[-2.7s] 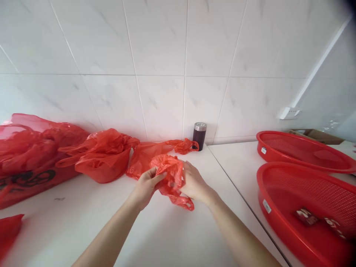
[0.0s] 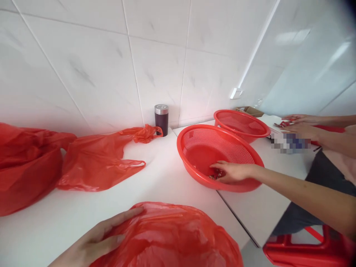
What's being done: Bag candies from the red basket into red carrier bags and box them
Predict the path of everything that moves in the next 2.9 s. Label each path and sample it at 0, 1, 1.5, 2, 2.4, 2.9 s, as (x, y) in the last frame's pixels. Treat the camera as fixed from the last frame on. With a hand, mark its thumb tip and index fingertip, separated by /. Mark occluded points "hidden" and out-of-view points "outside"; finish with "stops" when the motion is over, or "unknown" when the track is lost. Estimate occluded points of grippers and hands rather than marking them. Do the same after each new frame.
red plastic carrier bag: (172, 239) hidden hidden (178, 226) (179, 230) (176, 231)
handful of red wrapped candies: (217, 174) (205, 167) (202, 171) (211, 166) (208, 169) (204, 169)
right hand: (218, 176)/(214, 162) (195, 162)/(191, 161) (203, 182)/(199, 174) (212, 162)/(207, 159) (206, 166)/(204, 164) (201, 169)/(196, 166)

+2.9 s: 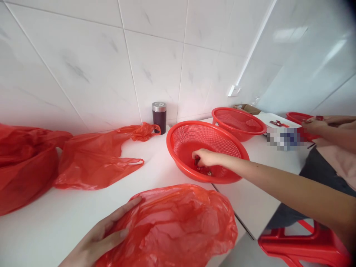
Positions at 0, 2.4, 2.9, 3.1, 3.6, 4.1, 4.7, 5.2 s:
red plastic carrier bag: (175, 226) hidden hidden hidden (158, 254) (109, 220) outside hidden
red perforated plastic basket: (207, 151) (207, 151) (204, 152) (202, 138) (207, 140) stops
handful of red wrapped candies: (202, 166) (164, 228) (164, 228) (164, 228) (163, 232) (137, 229) hidden hidden
right hand: (200, 166)/(195, 163) (189, 176)/(184, 167) (204, 185)/(191, 172) (203, 156)/(192, 150) (223, 197)/(213, 191) (199, 73)/(186, 93) unknown

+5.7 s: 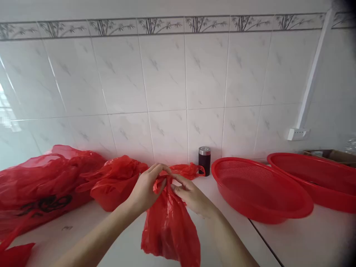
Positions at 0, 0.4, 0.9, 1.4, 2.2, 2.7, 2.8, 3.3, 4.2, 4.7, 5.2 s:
red plastic carrier bag: (169, 226) (169, 210) (168, 209) (165, 222) (166, 223) (167, 224) (167, 223) (167, 220) outside outside outside
left hand: (163, 180)/(171, 176) (161, 190)/(166, 189) (151, 198)/(155, 208) (152, 208)/(152, 218) (155, 211)/(156, 217) (153, 215)/(155, 217) (152, 215)/(153, 219) (141, 201)/(138, 193) outside outside (92, 236)/(94, 231)
right hand: (172, 184)/(165, 180) (185, 171)/(187, 179) (182, 179)/(183, 182) (180, 194)/(180, 195) (182, 198)/(181, 198) (183, 198)/(182, 198) (188, 195)/(186, 195) (188, 178)/(187, 182) (190, 190)/(193, 191) stops

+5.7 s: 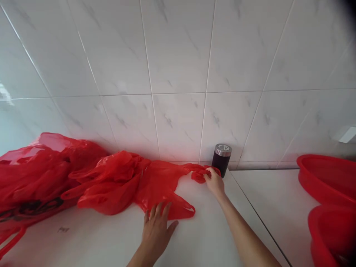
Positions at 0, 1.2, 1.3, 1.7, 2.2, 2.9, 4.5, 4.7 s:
red plastic carrier bag: (201, 174) outside outside outside outside outside hidden outside
left hand: (172, 221)/(171, 203) outside outside outside outside outside/(177, 254) unknown
right hand: (206, 173)/(205, 170) outside outside outside outside outside/(221, 262) outside/(307, 243) outside

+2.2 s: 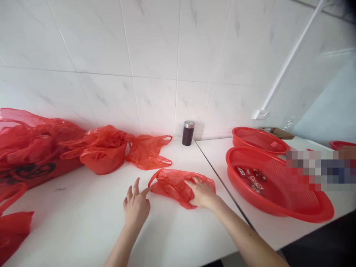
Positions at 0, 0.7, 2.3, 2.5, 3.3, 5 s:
red plastic carrier bag: (179, 187) (178, 185) hidden (198, 204) (191, 191) (172, 164)
handful of red wrapped candies: (253, 179) (253, 179) (231, 180) (228, 181) (185, 193) hidden
left hand: (144, 198)/(152, 188) (147, 189)/(160, 182) unknown
right hand: (193, 203)/(185, 181) (198, 193)/(185, 180) (227, 181)/(227, 166) (229, 186)/(226, 173) (194, 188)/(186, 174) (193, 124)/(189, 117)

